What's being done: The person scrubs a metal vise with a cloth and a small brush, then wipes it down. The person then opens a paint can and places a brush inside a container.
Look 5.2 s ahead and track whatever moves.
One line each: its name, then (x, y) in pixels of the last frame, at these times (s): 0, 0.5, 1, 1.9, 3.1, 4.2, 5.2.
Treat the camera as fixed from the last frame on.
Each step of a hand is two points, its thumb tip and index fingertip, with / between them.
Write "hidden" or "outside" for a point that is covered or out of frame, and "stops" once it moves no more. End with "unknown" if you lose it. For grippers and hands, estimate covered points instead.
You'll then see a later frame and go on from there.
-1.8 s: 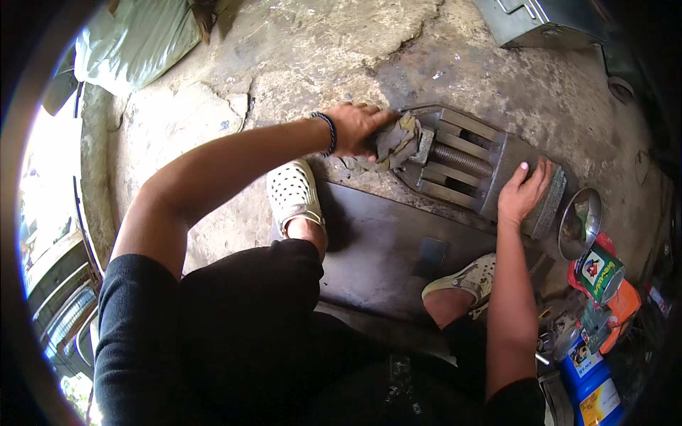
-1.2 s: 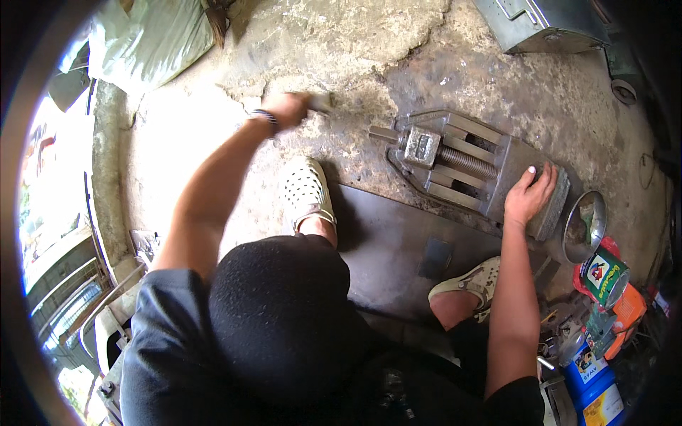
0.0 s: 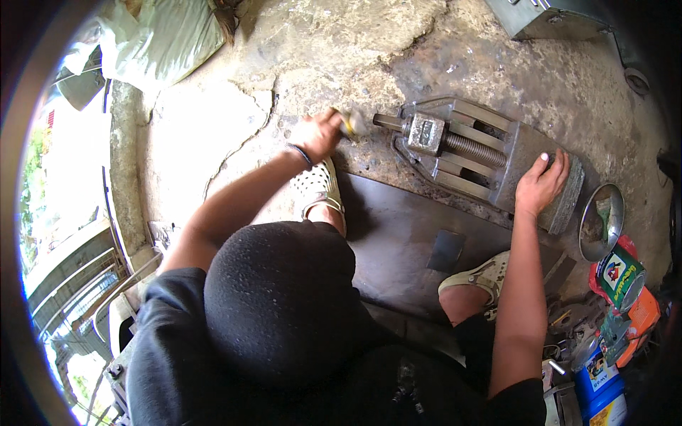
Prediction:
dirty grey and yellow cloth: (353, 125) (405, 159) (403, 155) (394, 141) (410, 139) (421, 134) (412, 106)
left hand: (340, 134)/(341, 120) (391, 166)/(410, 159) (397, 171)/(410, 159) (385, 151)/(399, 139) (402, 156)/(406, 133) (409, 153)/(413, 142) (412, 118)/(414, 101)

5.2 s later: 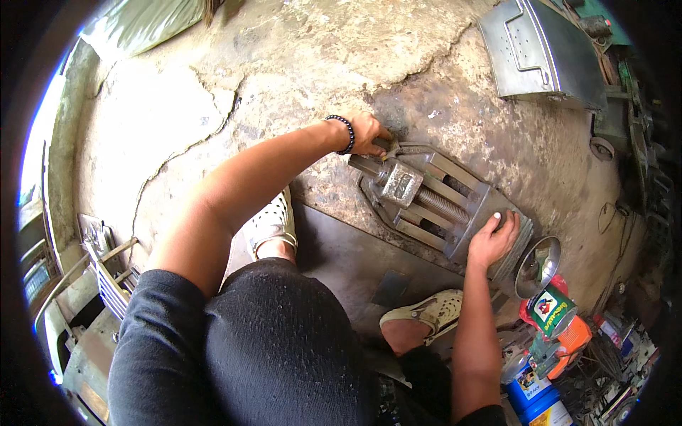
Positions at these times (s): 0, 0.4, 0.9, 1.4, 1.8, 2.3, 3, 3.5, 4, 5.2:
dirty grey and yellow cloth: (383, 143) (379, 144) (388, 122) (381, 96) (384, 141) (449, 125) (423, 138) (426, 136) (407, 136) (382, 146)
left hand: (381, 157)/(385, 137) (375, 162)/(376, 136) (387, 132)/(381, 110) (375, 104)/(377, 86) (381, 155)/(381, 132) (445, 134)/(446, 112) (417, 150)/(411, 131) (441, 144)/(429, 124) (408, 149)/(395, 130) (371, 160)/(376, 141)

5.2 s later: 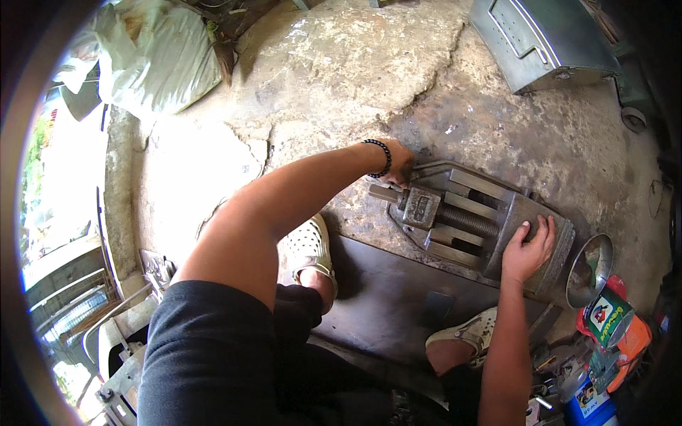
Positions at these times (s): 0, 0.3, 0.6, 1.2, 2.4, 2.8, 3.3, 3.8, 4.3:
dirty grey and yellow cloth: (408, 170) (403, 127) (410, 157) (529, 196) (410, 152) (410, 135) (441, 113) (525, 201) (558, 185)
left hand: (399, 187)/(403, 166) (399, 145)/(393, 126) (403, 166)/(407, 148) (521, 200)/(520, 186) (407, 162)/(405, 152) (404, 157)/(406, 145) (432, 118)/(428, 104) (515, 201)/(516, 192) (554, 190)/(554, 176)

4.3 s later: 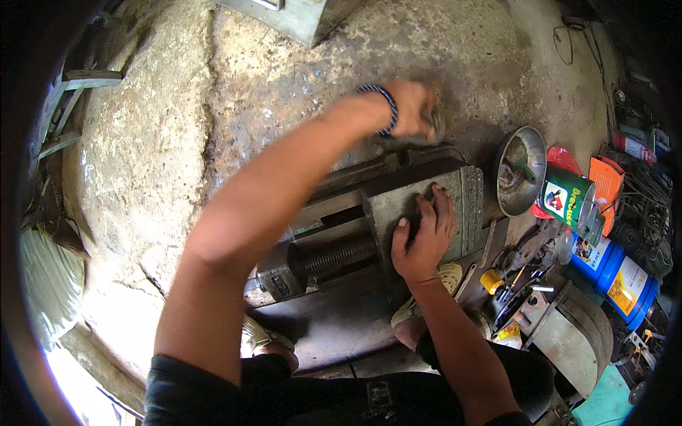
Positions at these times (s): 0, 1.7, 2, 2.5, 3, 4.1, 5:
dirty grey and yellow cloth: (432, 119) (470, 129) (412, 144) (449, 149) (464, 144) (465, 175) (467, 206)
left hand: (428, 132)/(422, 109) (391, 206)/(379, 193) (405, 228)/(408, 212) (393, 202)/(383, 182) (397, 191)/(379, 168) stops
right hand: (406, 219)/(420, 195) (470, 130)/(464, 111) (421, 158)/(413, 138) (458, 161)/(457, 155) (473, 156)/(474, 149) (471, 193)/(474, 182) (474, 226)/(474, 217)

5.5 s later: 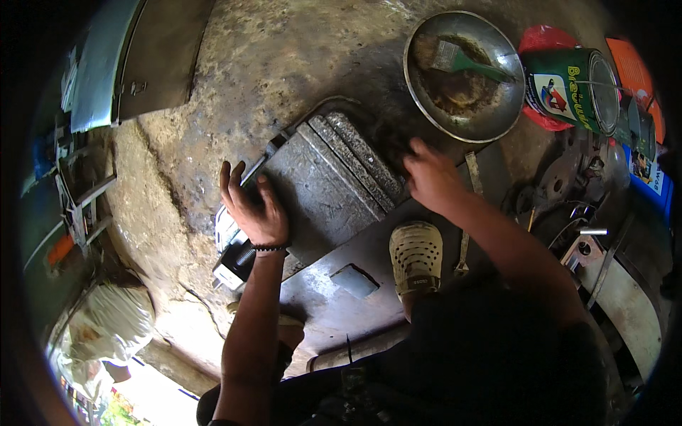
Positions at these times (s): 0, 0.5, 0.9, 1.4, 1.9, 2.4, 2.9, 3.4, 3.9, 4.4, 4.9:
dirty grey and yellow cloth: (401, 158) (407, 172) (383, 229) (382, 197) (394, 201) (413, 186) (371, 205) (409, 179) (407, 177) (408, 167) (390, 199)
left hand: (260, 176)/(241, 163) (236, 179)/(215, 164) (230, 214)/(217, 197) (269, 214)/(263, 200) (247, 217)/(244, 202) (242, 216)/(242, 201) (272, 206)/(271, 192) (244, 216)/(245, 203) (249, 209)/(251, 196) (214, 207)/(213, 193) (158, 258)/(154, 239)
right hand: (412, 170)/(412, 162) (418, 178)/(412, 169) (401, 242)/(384, 233) (392, 211)/(378, 200) (412, 205)/(394, 196) (433, 197)/(418, 187) (385, 213)/(372, 201) (429, 188)/(409, 175) (423, 181)/(417, 171) (424, 182)/(419, 172) (413, 207)/(399, 196)

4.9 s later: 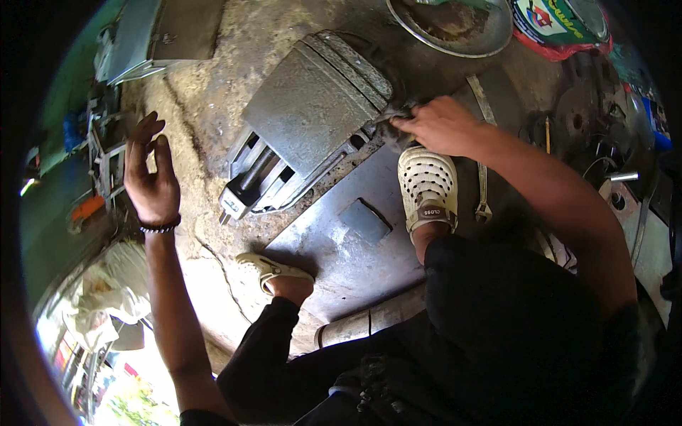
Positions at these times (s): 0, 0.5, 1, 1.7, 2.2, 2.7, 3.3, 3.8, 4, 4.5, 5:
dirty grey and yellow cloth: (394, 122) (367, 136) (374, 132) (363, 141) (372, 145) (369, 145) (361, 150) (360, 147) (359, 145) (363, 136) (365, 138)
left hand: (160, 141)/(160, 123) (164, 365)/(154, 346) (202, 382)/(188, 359) (215, 383)/(199, 356) (209, 382)/(193, 355) (215, 365)/(198, 343) (219, 364)/(203, 341) (221, 376)/(204, 352) (215, 378)/(198, 357) (195, 410)/(171, 389) (213, 409)/(195, 383)
right hand: (418, 129)/(404, 121) (395, 140)/(385, 136) (398, 132)/(379, 125) (372, 144)/(372, 133) (398, 143)/(369, 133) (387, 145)/(373, 143) (376, 150)/(369, 142) (382, 142)/(358, 132) (377, 135)/(355, 134) (378, 138)/(359, 128) (379, 153)/(366, 128)

